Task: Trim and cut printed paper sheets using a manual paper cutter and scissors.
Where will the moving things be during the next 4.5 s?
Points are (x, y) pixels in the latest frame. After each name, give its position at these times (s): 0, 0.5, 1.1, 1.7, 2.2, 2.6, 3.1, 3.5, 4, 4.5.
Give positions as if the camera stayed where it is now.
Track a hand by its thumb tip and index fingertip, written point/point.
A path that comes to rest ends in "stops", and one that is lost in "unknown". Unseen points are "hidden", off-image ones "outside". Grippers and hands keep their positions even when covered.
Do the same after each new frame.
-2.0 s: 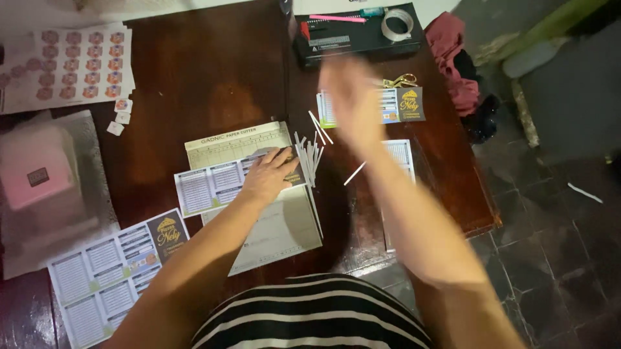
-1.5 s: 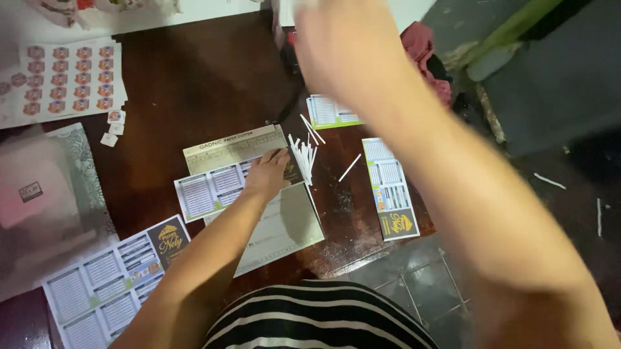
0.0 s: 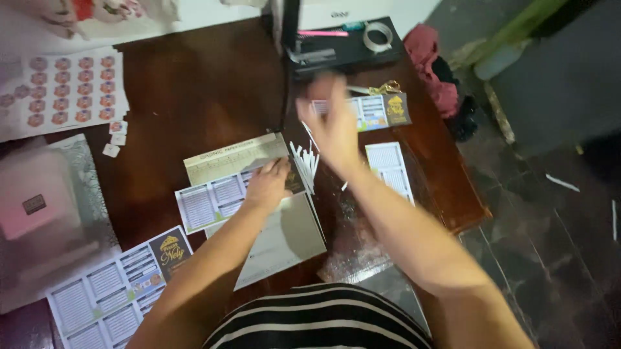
printed menu flyer strip: (239, 197) (242, 192) (263, 187) (289, 199) (293, 196) (297, 199) (289, 196) stops
left hand: (288, 192)/(286, 162) (283, 190)/(280, 152) (267, 174)/(258, 154) (273, 185)/(264, 176) (298, 190)/(298, 153) (295, 185)/(283, 149) (276, 173)/(248, 149) (281, 178)/(248, 152) (300, 190)/(295, 154) (298, 193)/(295, 153)
right hand: (299, 110)/(315, 98) (296, 186)/(302, 175) (309, 154)/(309, 151) (306, 183)/(310, 175) (307, 179)/(310, 173) (308, 184)/(309, 176) (302, 184)/(301, 171) (305, 184)/(305, 171) stops

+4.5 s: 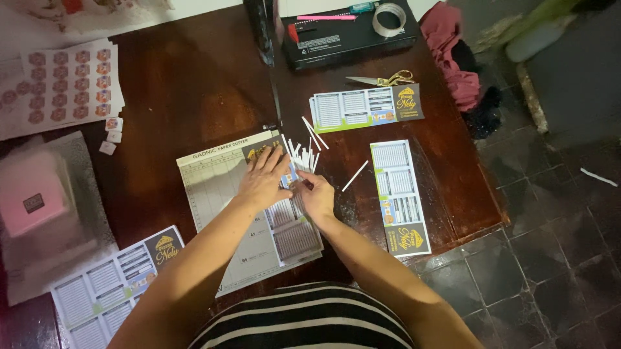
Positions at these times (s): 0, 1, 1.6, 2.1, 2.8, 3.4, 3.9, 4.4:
black paper cutter blade arm: (268, 58) (268, 58) (268, 58) (268, 58) (282, 144) (290, 197) (313, 210) (310, 207)
left hand: (289, 197)/(286, 155) (291, 204)/(286, 152) (293, 210)/(285, 152) (292, 209)/(285, 154) (290, 210)/(280, 149) (292, 208)/(278, 143) stops
right hand: (298, 183)/(300, 170) (311, 207)/(310, 196) (320, 236)/(319, 232) (321, 237)/(320, 231) unknown

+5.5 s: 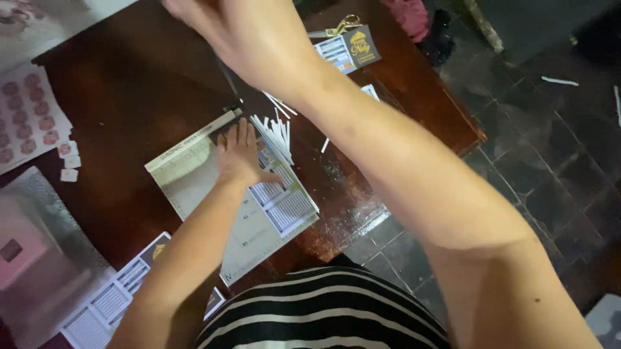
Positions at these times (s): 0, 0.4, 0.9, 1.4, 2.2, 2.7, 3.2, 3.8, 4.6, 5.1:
printed menu flyer strip: (264, 176) (262, 173) (260, 176) (241, 183) (219, 188) (218, 189) (219, 189) (219, 190) (216, 193) (216, 194)
black paper cutter blade arm: (244, 93) (213, 35) (213, 35) (213, 35) (213, 35) (213, 35) (213, 35) (213, 35) (213, 35) (215, 62)
left hand: (279, 185)/(246, 125) (276, 181)/(244, 122) (272, 181)/(262, 125) (229, 177)/(231, 162) (242, 181)/(249, 159) (267, 180)/(265, 151) (266, 180)/(267, 151) (266, 182)/(267, 152) (264, 182)/(265, 152) (257, 179)/(263, 155)

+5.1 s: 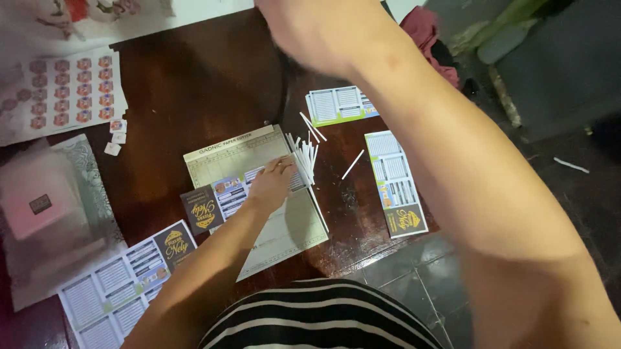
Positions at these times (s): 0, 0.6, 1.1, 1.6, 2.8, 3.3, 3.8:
printed menu flyer strip: (244, 195) (242, 192) (245, 193) (249, 193) (384, 90) (372, 90) (372, 90)
black paper cutter blade arm: (286, 78) (316, 198) (315, 147) hidden (274, 14) stops
left hand: (285, 188)/(294, 167) (290, 187)/(292, 164) (290, 186)/(292, 163) (228, 193)/(205, 169) (279, 209)/(273, 189) (271, 238)/(267, 215) (271, 248)/(267, 230)
right hand: (281, 29)/(290, 32) (343, 265)/(349, 227) (349, 176)/(335, 126) unknown

